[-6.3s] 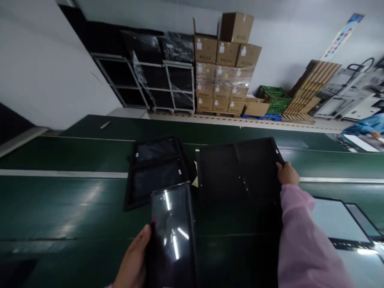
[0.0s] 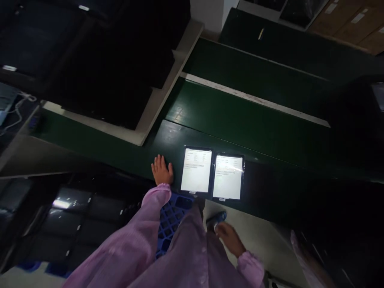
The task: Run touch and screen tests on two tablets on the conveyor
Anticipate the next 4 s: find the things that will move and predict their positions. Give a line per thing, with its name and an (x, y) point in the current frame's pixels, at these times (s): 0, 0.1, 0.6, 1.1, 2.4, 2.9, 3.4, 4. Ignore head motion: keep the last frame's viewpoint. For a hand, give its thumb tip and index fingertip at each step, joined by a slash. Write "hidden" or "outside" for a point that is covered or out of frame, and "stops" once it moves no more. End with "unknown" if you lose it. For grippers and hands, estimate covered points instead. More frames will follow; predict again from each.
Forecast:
left hand: (170, 164)/(163, 156) (171, 163)/(164, 156) (186, 192)/(182, 180) (188, 181)/(183, 176) (207, 191)/(204, 194) (206, 188)/(205, 191) (197, 188)/(193, 188) (195, 192)/(193, 192)
right hand: (215, 226)/(215, 231) (232, 209)/(231, 207) (235, 197)/(242, 188) (235, 188)/(241, 184) (228, 192)/(228, 196) (227, 191)/(227, 195) (226, 195)/(226, 198) (230, 192)/(229, 193)

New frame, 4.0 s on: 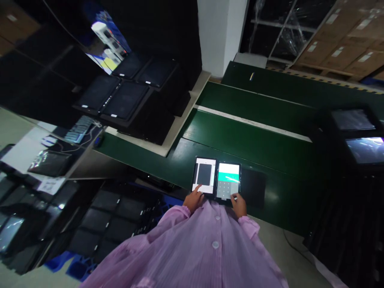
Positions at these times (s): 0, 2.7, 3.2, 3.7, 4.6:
right hand: (232, 195)/(231, 197) (273, 216)/(273, 211) unknown

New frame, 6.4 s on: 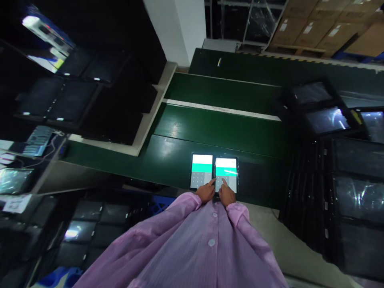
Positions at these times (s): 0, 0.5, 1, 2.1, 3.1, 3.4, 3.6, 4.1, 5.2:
left hand: (215, 190)/(214, 190) (213, 188)/(212, 189) (205, 181)/(204, 183) (207, 179)/(206, 181) (205, 180)/(204, 182) (207, 179)/(206, 181) (203, 185)/(203, 186) (209, 178)/(208, 179) (193, 169)/(191, 165)
right hand: (221, 188)/(220, 190) (229, 182)/(228, 184) (229, 188)/(229, 191) (226, 198)/(227, 201) (225, 196)/(226, 200) (226, 195)/(227, 199) (227, 195)/(227, 199) (228, 195)/(228, 199) (222, 179)/(221, 181)

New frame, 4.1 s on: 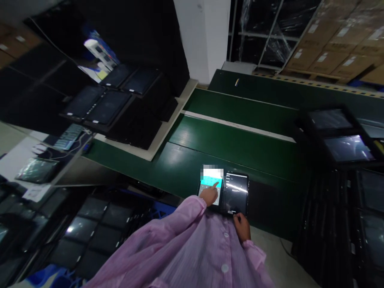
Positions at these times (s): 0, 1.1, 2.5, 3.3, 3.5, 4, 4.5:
left hand: (216, 193)/(214, 193) (200, 180)/(198, 176) (197, 184)/(198, 186) (204, 190)/(199, 189) (204, 187)/(199, 185) (208, 180)/(206, 172) (205, 188)/(203, 179)
right hand: (234, 214)/(234, 219) (229, 196)/(228, 198) (247, 203)/(248, 201) (244, 201)/(248, 200) (244, 201)/(248, 200) (235, 195)/(238, 187) (231, 192)/(234, 182)

